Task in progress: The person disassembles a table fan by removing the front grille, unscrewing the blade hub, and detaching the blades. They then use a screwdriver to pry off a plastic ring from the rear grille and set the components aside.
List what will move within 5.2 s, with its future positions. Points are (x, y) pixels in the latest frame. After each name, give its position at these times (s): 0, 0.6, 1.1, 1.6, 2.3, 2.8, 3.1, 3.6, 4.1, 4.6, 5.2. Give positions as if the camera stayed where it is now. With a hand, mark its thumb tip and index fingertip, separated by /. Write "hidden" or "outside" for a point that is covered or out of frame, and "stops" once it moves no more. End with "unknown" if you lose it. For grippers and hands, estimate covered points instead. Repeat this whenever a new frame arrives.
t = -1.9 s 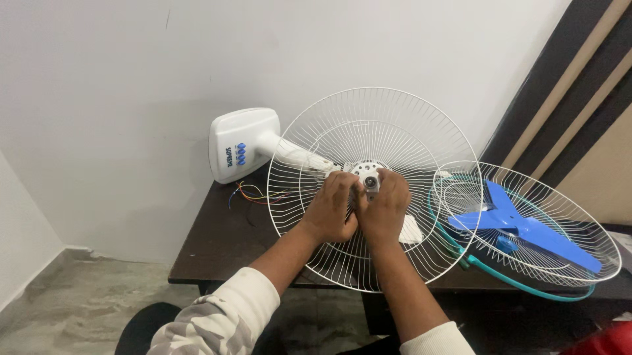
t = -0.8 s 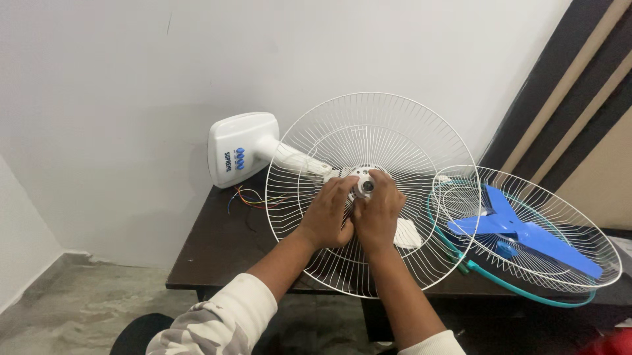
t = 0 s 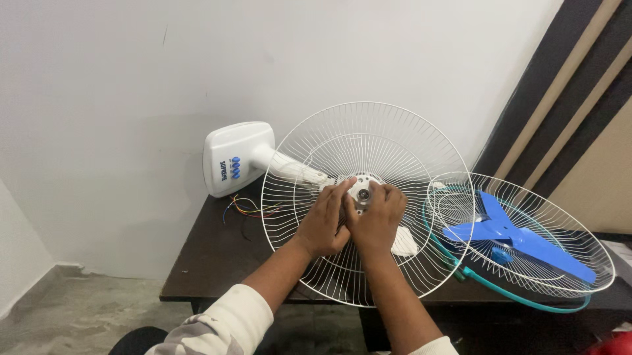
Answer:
left hand: (343, 229)/(349, 180) (345, 231)/(350, 184) (346, 231)/(349, 190) (344, 232)/(351, 187) (346, 235)/(353, 191) (346, 232)/(353, 190) (348, 232)/(353, 190) (347, 233)/(357, 185) (348, 231)/(359, 191) (348, 232)/(362, 196) (350, 228)/(359, 189)
right hand: (350, 200)/(374, 186) (351, 206)/(366, 182) (353, 202)/(373, 185) (349, 205)/(368, 184) (351, 203)/(377, 184) (369, 206)/(382, 183) (359, 203)/(381, 183) (352, 200)/(378, 181) (352, 201)/(376, 182) (352, 204)/(377, 185) (365, 203)/(383, 181)

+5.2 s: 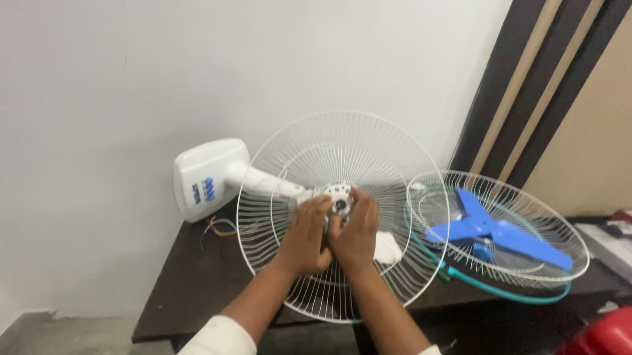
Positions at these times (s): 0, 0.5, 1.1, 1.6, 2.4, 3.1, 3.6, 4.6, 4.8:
right hand: (341, 210)/(356, 186) (328, 206)/(353, 186) (332, 210)/(348, 187) (331, 208)/(353, 186) (337, 210)/(354, 186) (340, 210)/(363, 183) (328, 207)/(361, 181) (330, 213)/(337, 190) (327, 208)/(338, 187)

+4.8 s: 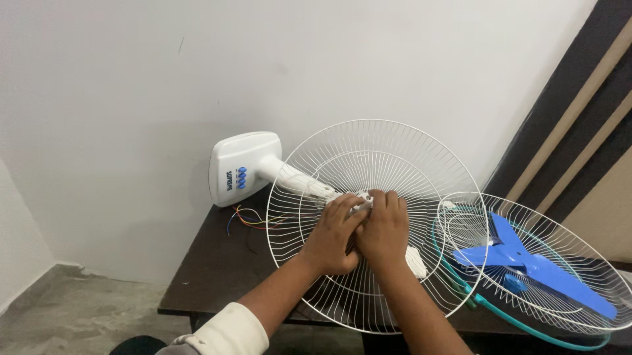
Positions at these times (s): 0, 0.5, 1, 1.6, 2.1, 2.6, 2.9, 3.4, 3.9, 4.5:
left hand: (353, 250)/(365, 211) (355, 251)/(359, 199) (357, 250)/(362, 203) (358, 250)/(364, 200) (359, 250)/(360, 203) (357, 252)/(361, 206) (357, 254)/(363, 204) (358, 252)/(360, 205) (357, 251)/(362, 202) (360, 251)/(364, 207)
right hand: (359, 217)/(373, 198) (360, 222)/(375, 200) (376, 222)/(389, 199) (359, 221)/(380, 196) (364, 218)/(387, 196) (359, 220)/(378, 199) (361, 221)/(382, 197) (375, 221)/(399, 192) (359, 214)/(384, 194) (377, 221)/(391, 194)

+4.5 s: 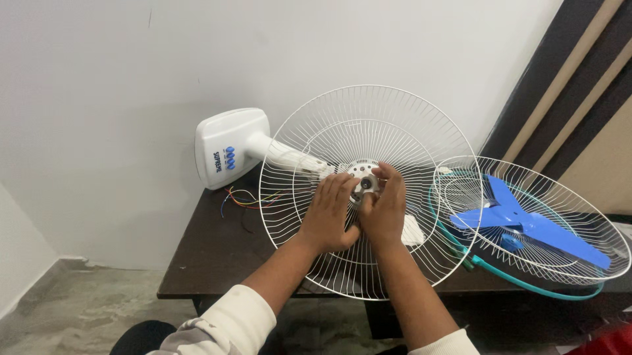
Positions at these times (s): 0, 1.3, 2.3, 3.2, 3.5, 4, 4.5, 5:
white wire rear fan grille: (368, 188) (368, 188) (369, 192) (366, 196) (364, 202) (366, 196) (374, 193) (400, 199)
white plastic locking ring: (366, 183) (366, 182) (369, 190) (369, 193) (363, 200) (364, 193) (370, 191) (401, 189)
white fan body with base and motor: (278, 154) (278, 154) (279, 155) (282, 151) (282, 160) (290, 148) (304, 156) (304, 156)
left hand: (354, 224)/(355, 179) (352, 228)/(355, 179) (350, 223)/(355, 177) (355, 227)/(356, 179) (353, 214)/(362, 187) (354, 205)/(357, 192) (361, 201)/(365, 190) (387, 200)/(392, 183)
right hand: (370, 192)/(382, 164) (368, 196)/(394, 161) (360, 197)/(373, 169) (363, 196)/(379, 167) (358, 203)/(371, 173) (367, 201)/(372, 180) (430, 272)/(437, 262) (473, 295)/(468, 279)

